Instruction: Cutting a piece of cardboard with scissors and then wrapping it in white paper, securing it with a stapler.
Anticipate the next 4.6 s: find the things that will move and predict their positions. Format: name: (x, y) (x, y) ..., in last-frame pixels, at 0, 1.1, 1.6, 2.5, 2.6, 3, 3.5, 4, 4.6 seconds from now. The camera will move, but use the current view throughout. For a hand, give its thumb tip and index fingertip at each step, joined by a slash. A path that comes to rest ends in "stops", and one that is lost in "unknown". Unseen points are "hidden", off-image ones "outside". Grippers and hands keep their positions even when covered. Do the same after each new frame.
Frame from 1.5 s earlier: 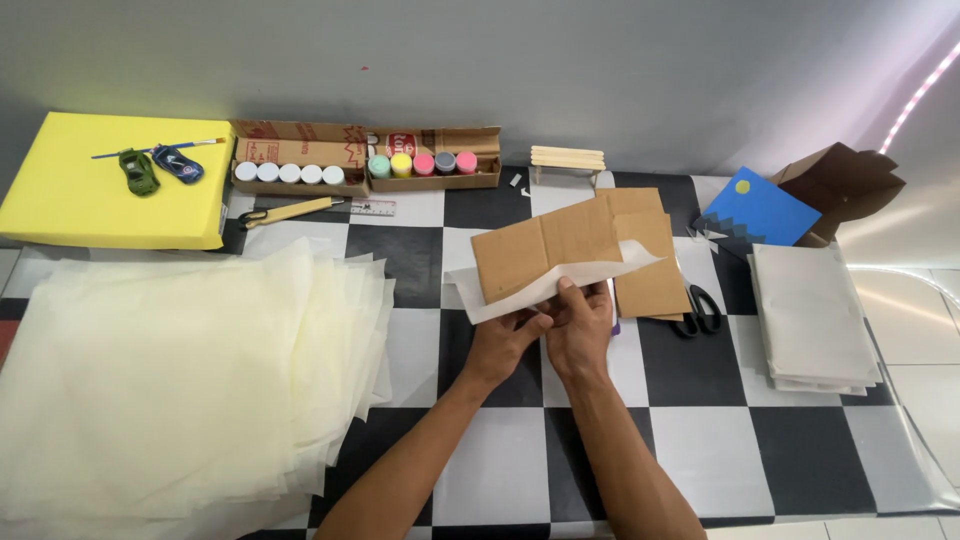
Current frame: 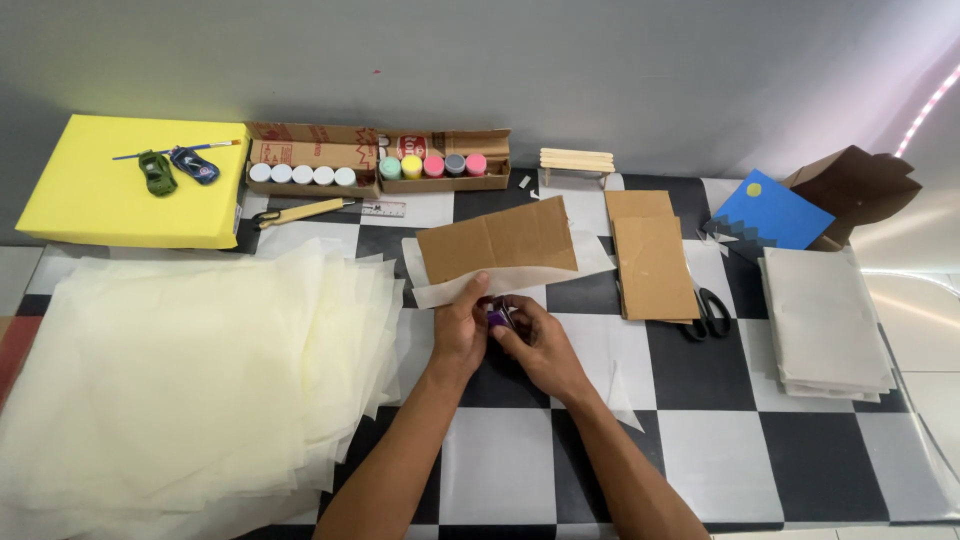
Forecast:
cardboard piece with white paper wrapping: (499, 249) (523, 265) (528, 266) (470, 277) (477, 282) (514, 300) (524, 311) stops
small purple stapler: (498, 316) (525, 304) (532, 298) (575, 300) (575, 300) (577, 299) (580, 296) stops
left hand: (487, 266)/(472, 250) (517, 288)/(491, 253) (520, 291)/(498, 257) (448, 262)/(455, 247) (450, 271)/(458, 254) (491, 281)/(497, 267) (516, 292)/(510, 286) (526, 296)/(520, 288) (548, 322)/(525, 287)
right hand: (492, 327)/(497, 299) (521, 297)/(511, 328) (530, 295)/(524, 331) (570, 311)/(596, 281) (569, 315)/(599, 283) (582, 296)/(559, 274) (553, 315)/(563, 263) (550, 308)/(562, 268) (537, 303)/(551, 305)

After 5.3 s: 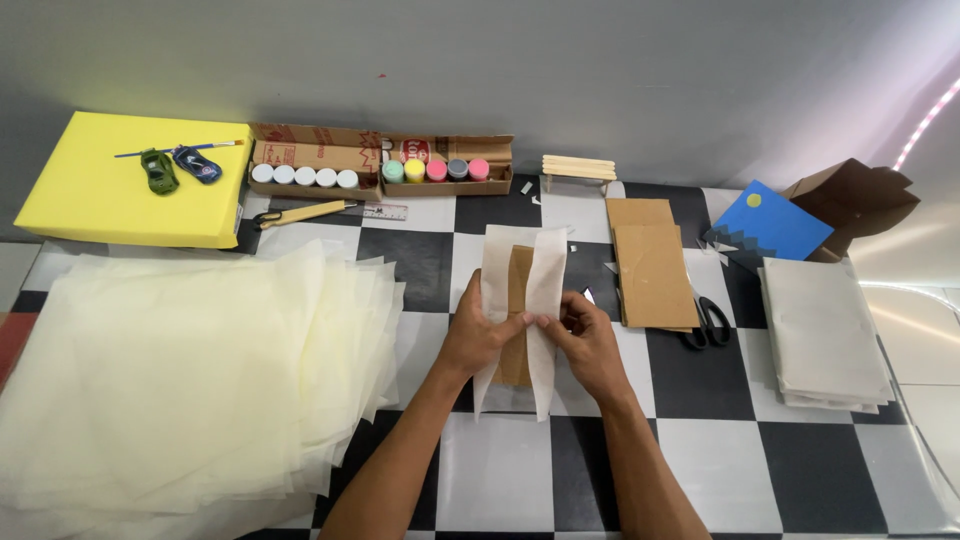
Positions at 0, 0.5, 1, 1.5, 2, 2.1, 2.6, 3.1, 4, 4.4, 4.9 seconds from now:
cardboard piece with white paper wrapping: (518, 315) (491, 302) (499, 318) (507, 322) (507, 321) (507, 321) (487, 308) (502, 310) (492, 286) (535, 272) (528, 270)
small purple stapler: (588, 297) (580, 303) (544, 334) (535, 338) (533, 335) (533, 335) (591, 305) (582, 307) (603, 326) hidden hidden
left hand: (534, 317)/(513, 281) (502, 309)/(484, 264) (511, 326)/(501, 284) (518, 332)/(509, 295) (516, 329)/(508, 294) (518, 330)/(510, 295) (497, 311)/(485, 273) (513, 318)/(500, 278) (453, 253)/(441, 251) (510, 308)/(506, 270) (511, 302)/(506, 308)
right hand: (535, 316)/(538, 304) (565, 314)/(596, 294) (538, 340)/(533, 345) (524, 339)/(531, 351) (521, 334)/(540, 361) (521, 334)/(541, 362) (568, 305)/(589, 293) (561, 315)/(595, 286) (525, 325)/(519, 324) (563, 306)/(560, 299) (549, 316)/(561, 300)

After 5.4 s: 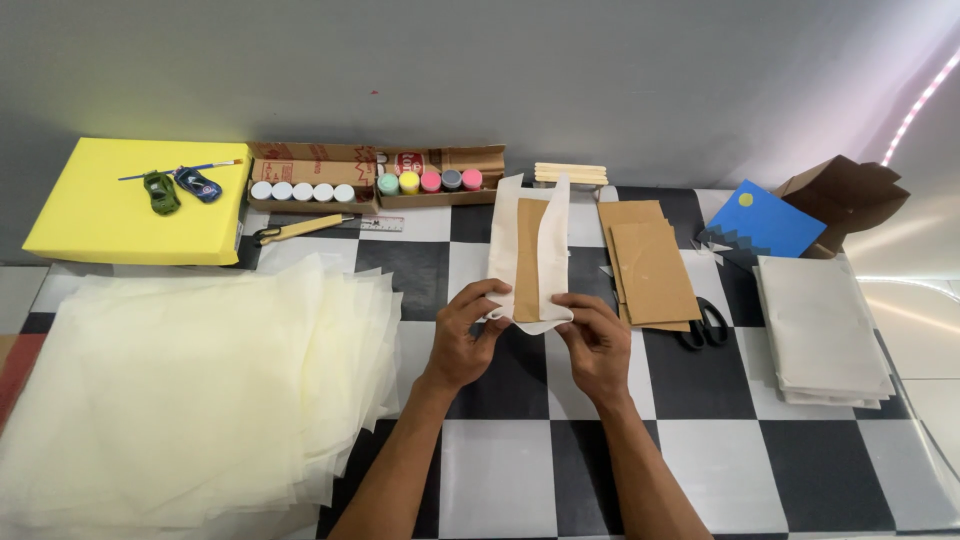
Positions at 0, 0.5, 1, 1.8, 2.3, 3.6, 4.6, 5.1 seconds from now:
cardboard piece with white paper wrapping: (530, 258) (529, 260) (532, 253) (530, 255) (527, 241) (508, 241) (517, 245) (519, 245)
left hand: (513, 311)/(508, 317) (509, 311)/(503, 321) (511, 303)/(506, 312) (495, 297)/(485, 276) (486, 297)/(427, 258) (527, 306)/(496, 277) stops
right hand: (558, 319)/(557, 316) (571, 308)/(561, 314) (578, 304)/(567, 312) (568, 303)/(568, 313) (557, 306)/(560, 317) (543, 307)/(546, 308) (546, 307)/(545, 305) (552, 304)/(548, 304)

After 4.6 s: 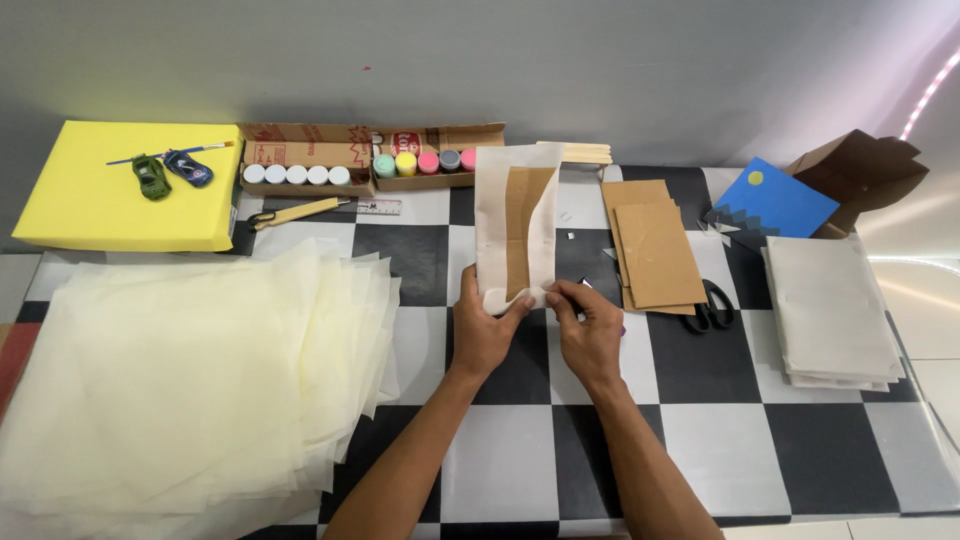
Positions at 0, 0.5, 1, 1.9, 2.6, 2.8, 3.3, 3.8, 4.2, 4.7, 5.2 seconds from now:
cardboard piece with white paper wrapping: (518, 229) (520, 229) (527, 232) (453, 209) (485, 222) (497, 226) (491, 229) (546, 212) (535, 214) (524, 222) (488, 213)
small purple stapler: (602, 305) hidden hidden (579, 294) (535, 307) (535, 301) (540, 299) (584, 283) (573, 287) (563, 291) (533, 300)
left hand: (534, 295)/(495, 264) (534, 294)/(499, 264) (542, 301)/(501, 262) (493, 268)/(460, 244) (523, 280)/(493, 257) (531, 288)/(504, 263) (535, 287)/(508, 265) (537, 298)/(512, 288) (514, 284)/(508, 292) (510, 287)/(504, 283) (506, 277)/(497, 285)
right hand: (548, 293)/(547, 291) (554, 289)/(550, 290) (551, 291)/(551, 296) (563, 301)/(591, 278) (520, 306)/(524, 288) (524, 301)/(524, 289) (534, 295)/(529, 307) (582, 279)/(577, 311) (565, 281)/(564, 314) (559, 288)/(557, 316) (534, 306)/(523, 297)

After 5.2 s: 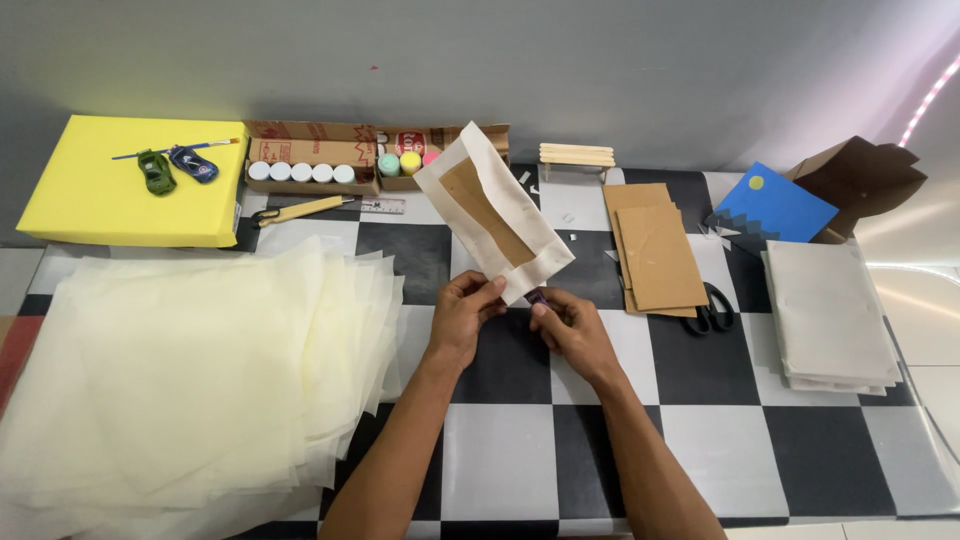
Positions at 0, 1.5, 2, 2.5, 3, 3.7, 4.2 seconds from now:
cardboard piece with white paper wrapping: (492, 213) (515, 227) (508, 220) (508, 212) (565, 264) (525, 326) (531, 349)
small purple stapler: (537, 299) (535, 303) (534, 306) (590, 291) (613, 310) stops
left hand: (508, 276)/(500, 285) (530, 293)/(521, 302) (522, 284)/(512, 296) (503, 273)/(497, 263) (526, 310)/(522, 299) (514, 287)/(516, 280) (531, 310)/(530, 304)
right hand: (536, 306)/(525, 297) (527, 299)/(546, 345) (526, 304)/(532, 330) (568, 294)/(597, 274) (587, 292)/(598, 251) (531, 331)/(534, 309) (557, 293)/(558, 301)

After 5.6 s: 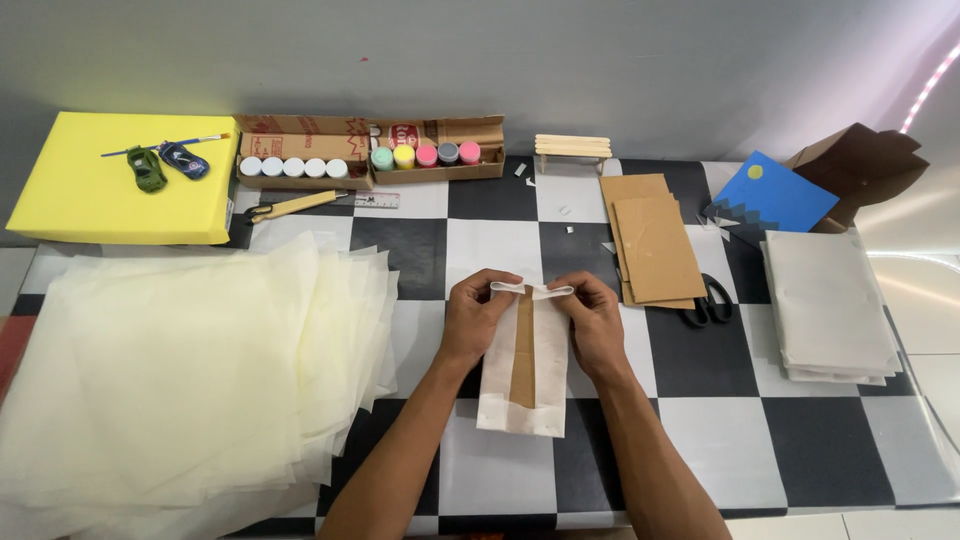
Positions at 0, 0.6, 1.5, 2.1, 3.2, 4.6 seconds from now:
cardboard piece with white paper wrapping: (523, 353) (523, 349) (516, 349) (529, 346) (528, 352) (498, 248)
left hand: (514, 294)/(520, 285) (538, 304)/(513, 282) (532, 305)/(509, 286) (496, 290)/(505, 251) (517, 291)/(509, 284) (542, 293)/(524, 278)
right hand: (550, 289)/(549, 286) (552, 289)/(549, 286) (560, 286)/(545, 294) (566, 296)/(553, 284) (565, 293)/(554, 284) (531, 298)/(568, 251)

